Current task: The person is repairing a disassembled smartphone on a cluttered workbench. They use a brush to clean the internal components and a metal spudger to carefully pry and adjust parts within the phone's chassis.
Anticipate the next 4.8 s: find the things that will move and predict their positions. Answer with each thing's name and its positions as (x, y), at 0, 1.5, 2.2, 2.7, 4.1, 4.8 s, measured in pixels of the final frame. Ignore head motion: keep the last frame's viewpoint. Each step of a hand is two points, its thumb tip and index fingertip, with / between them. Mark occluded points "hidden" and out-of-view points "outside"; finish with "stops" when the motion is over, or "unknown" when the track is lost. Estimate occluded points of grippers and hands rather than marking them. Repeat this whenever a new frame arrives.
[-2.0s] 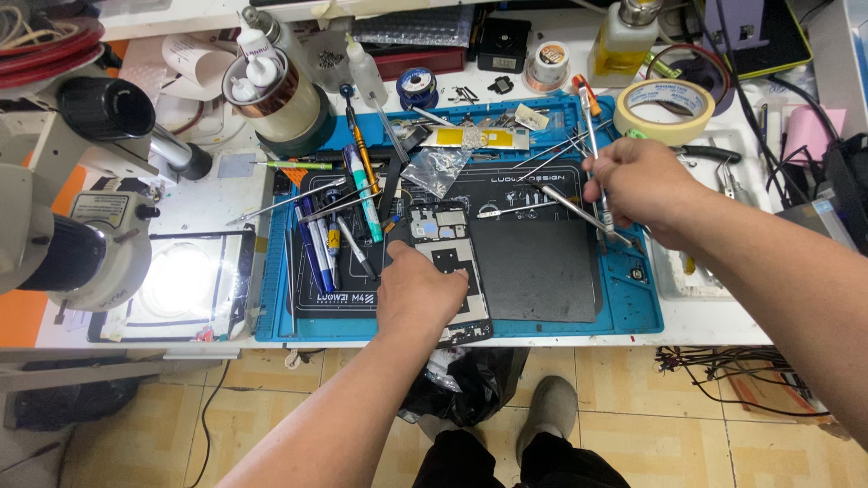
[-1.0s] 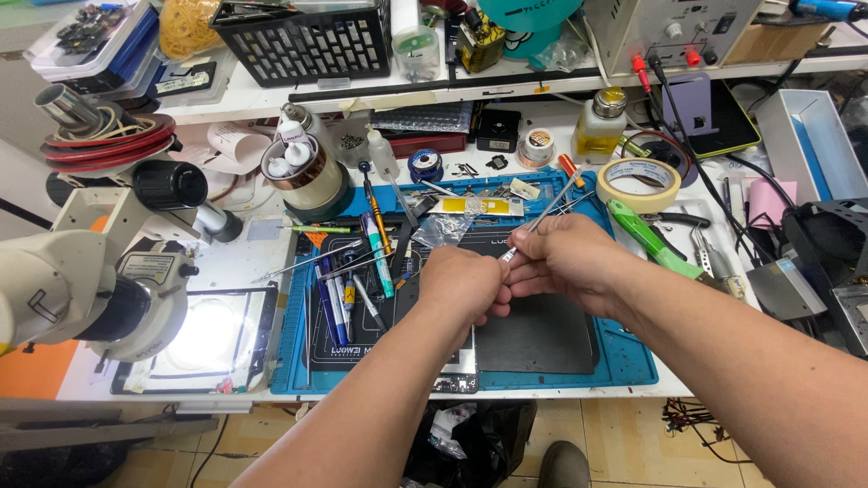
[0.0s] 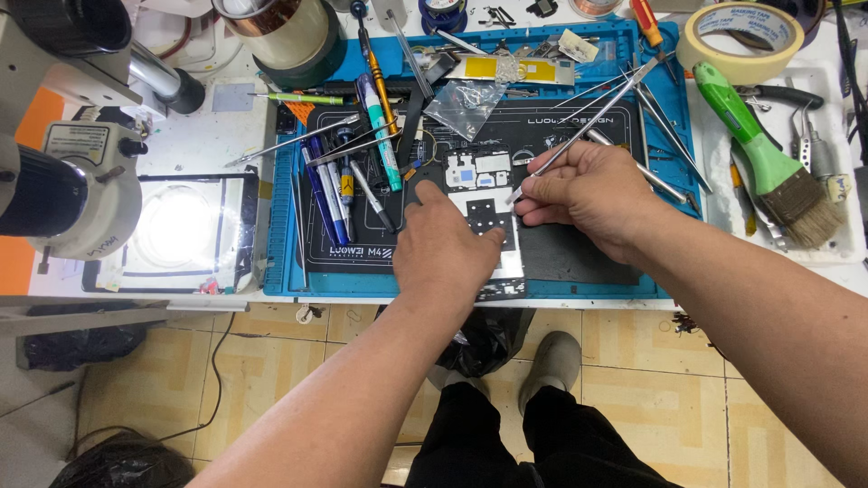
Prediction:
disassembled smartphone chassis: (484, 225) (503, 221) stops
left hand: (501, 242)/(438, 207) (514, 238)/(453, 208) stops
right hand: (530, 182)/(531, 170) (518, 186)/(525, 178) (517, 190)/(524, 185) (520, 191)/(526, 190) (520, 185)/(530, 180) (518, 191)/(528, 189)

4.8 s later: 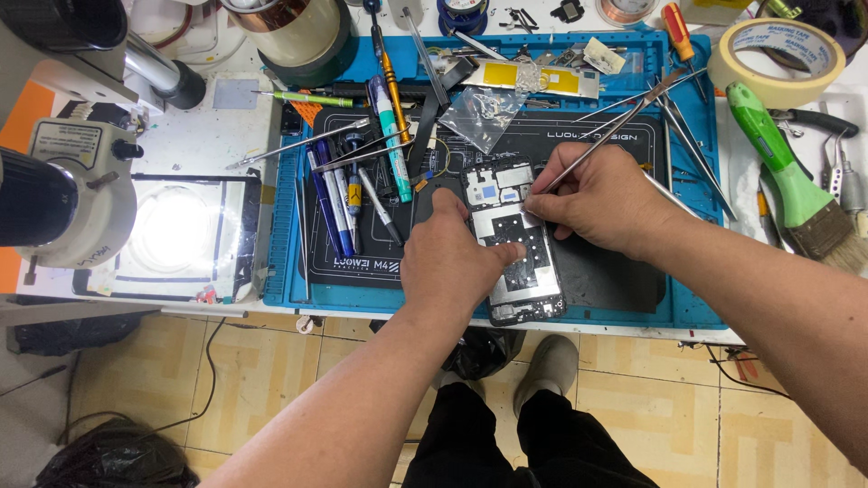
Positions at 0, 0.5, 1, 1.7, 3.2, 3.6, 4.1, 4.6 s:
long double-ended metal spudger: (608, 134) (609, 126) (618, 156) stops
silver-handled craft knife: (665, 191) (648, 175) (631, 160) (703, 169) (569, 237) (567, 233) (563, 239) (561, 242)
left hand: (524, 257)/(462, 221) (521, 253)/(461, 219) (509, 255)/(457, 219) (508, 259)/(459, 221) (513, 269)/(461, 203) (512, 266)/(445, 196) (513, 268)/(451, 201) (516, 270)/(455, 207)
right hand: (529, 205)/(539, 202) (536, 192)/(543, 179) (621, 192)/(609, 177) (677, 183)/(704, 167) (557, 230)/(561, 225) (555, 226)/(561, 223) (548, 232)/(556, 227) (555, 238)/(561, 235)

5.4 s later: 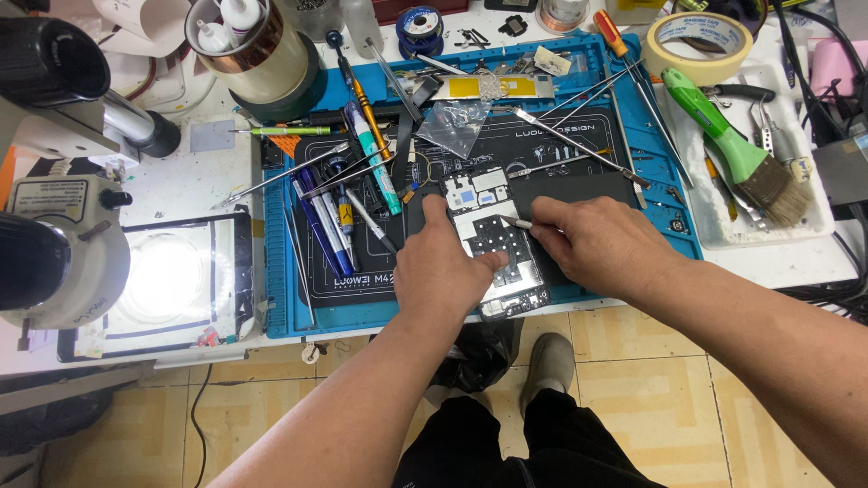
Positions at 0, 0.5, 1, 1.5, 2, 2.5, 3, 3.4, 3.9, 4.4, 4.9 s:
right hand: (536, 233)/(542, 232) (535, 234)/(542, 231) (535, 231)/(542, 231) (535, 232)/(544, 227) (541, 232)/(545, 229) (532, 227)/(544, 226) (538, 225)/(545, 221) (536, 231)/(547, 227) (522, 222)/(532, 226) (519, 230)/(526, 225) (517, 232)/(522, 231)

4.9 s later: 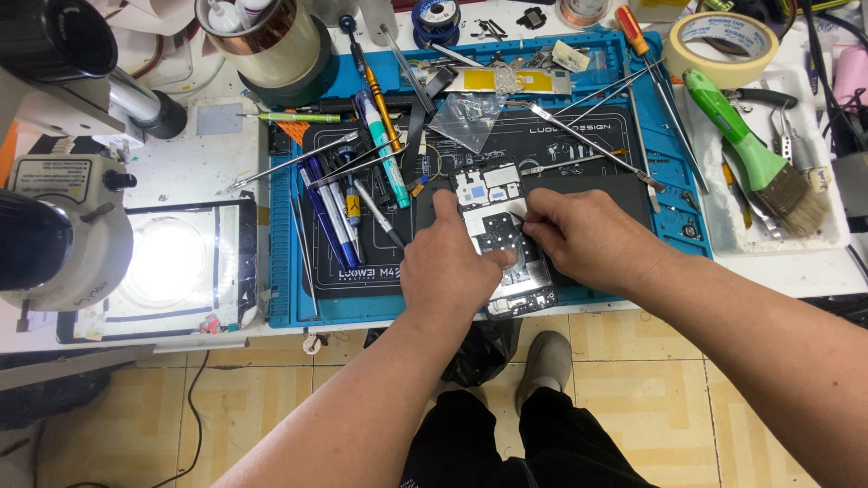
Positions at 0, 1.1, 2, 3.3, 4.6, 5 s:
disassembled smartphone chassis: (505, 239) (502, 241) (501, 239) (505, 242) (506, 260) (506, 260)
silver-handled craft knife: (547, 229) (545, 225) (544, 217) (609, 160) (666, 172) (666, 172)
long double-ended metal spudger: (292, 161) (292, 161) (292, 161) (292, 161) (294, 169) (268, 174)
left hand: (516, 260)/(456, 219) (512, 262)/(455, 220) (511, 261)/(453, 218) (506, 263)/(456, 221) (256, 170)/(265, 195) (229, 180)/(246, 195)
right hand: (526, 230)/(531, 229) (523, 231)/(532, 226) (524, 217)/(531, 212) (594, 160)/(596, 152) (604, 204)/(588, 203) (599, 206)/(578, 207)

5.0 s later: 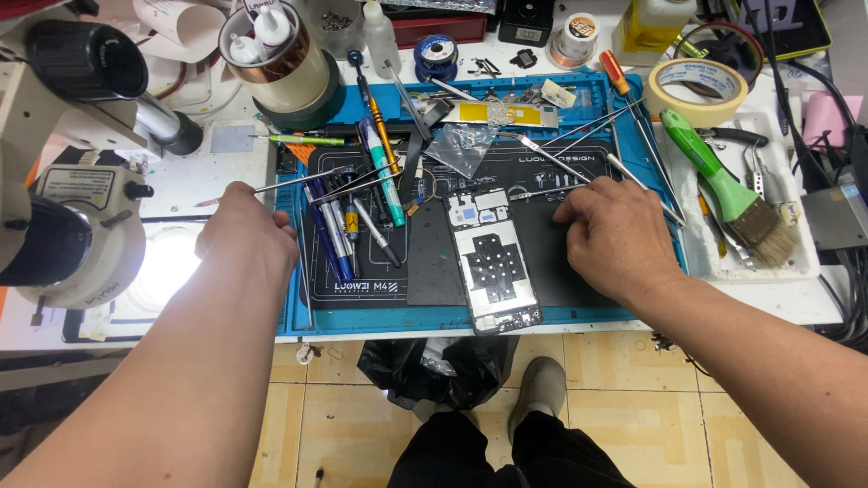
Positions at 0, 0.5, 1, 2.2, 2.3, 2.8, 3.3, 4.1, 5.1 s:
long double-ended metal spudger: (278, 186) (387, 182) (561, 192) (578, 176) (573, 171) (572, 172) (572, 174) (567, 169) (562, 172)
left hand: (241, 192)/(255, 206) (369, 181)/(373, 193) (470, 209)/(477, 212) (490, 264)/(433, 239) stops
right hand: (583, 223)/(564, 223) (465, 202)/(447, 219) (568, 179)/(552, 192) (513, 218)/(532, 199) (510, 217)/(528, 199) (509, 221)/(529, 200) (506, 223)/(525, 203) (504, 221)/(522, 200) (502, 226)/(518, 208)

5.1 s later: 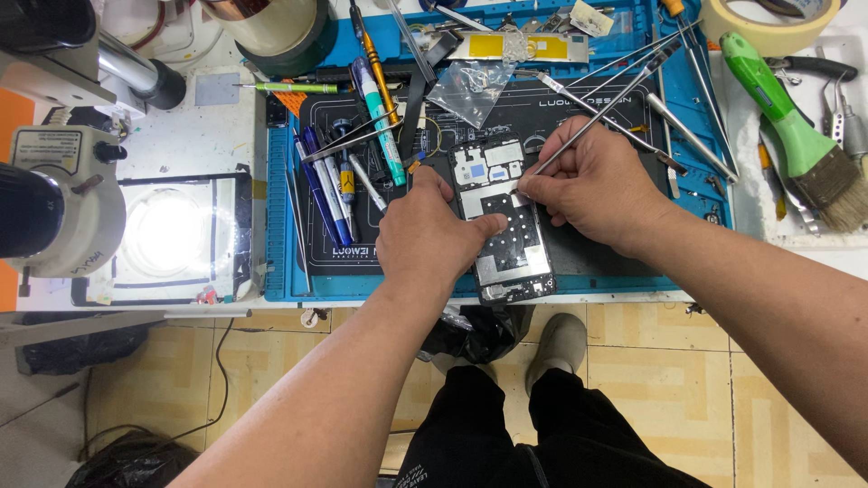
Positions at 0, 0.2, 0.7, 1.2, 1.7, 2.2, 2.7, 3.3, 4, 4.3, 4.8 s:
long double-ended metal spudger: (597, 117) (609, 124) (621, 139) (619, 145) (621, 151) (618, 154) (640, 161) (629, 149) stops
left hand: (507, 229)/(444, 203) (509, 227)/(446, 205) (507, 227)/(467, 192) (506, 226)/(496, 187) (508, 227)/(499, 190) (507, 228)/(510, 192) (502, 227)/(499, 200) (496, 226)/(504, 204) (495, 221)/(503, 205) (493, 219)/(499, 193) (508, 206)/(512, 206)
right hand: (523, 183)/(543, 162) (526, 182)/(548, 164) (530, 186)/(544, 178) (529, 190)/(544, 185) (528, 195)/(544, 187) (528, 198)/(543, 189) (540, 200)/(557, 189) (550, 200)/(567, 189) stops

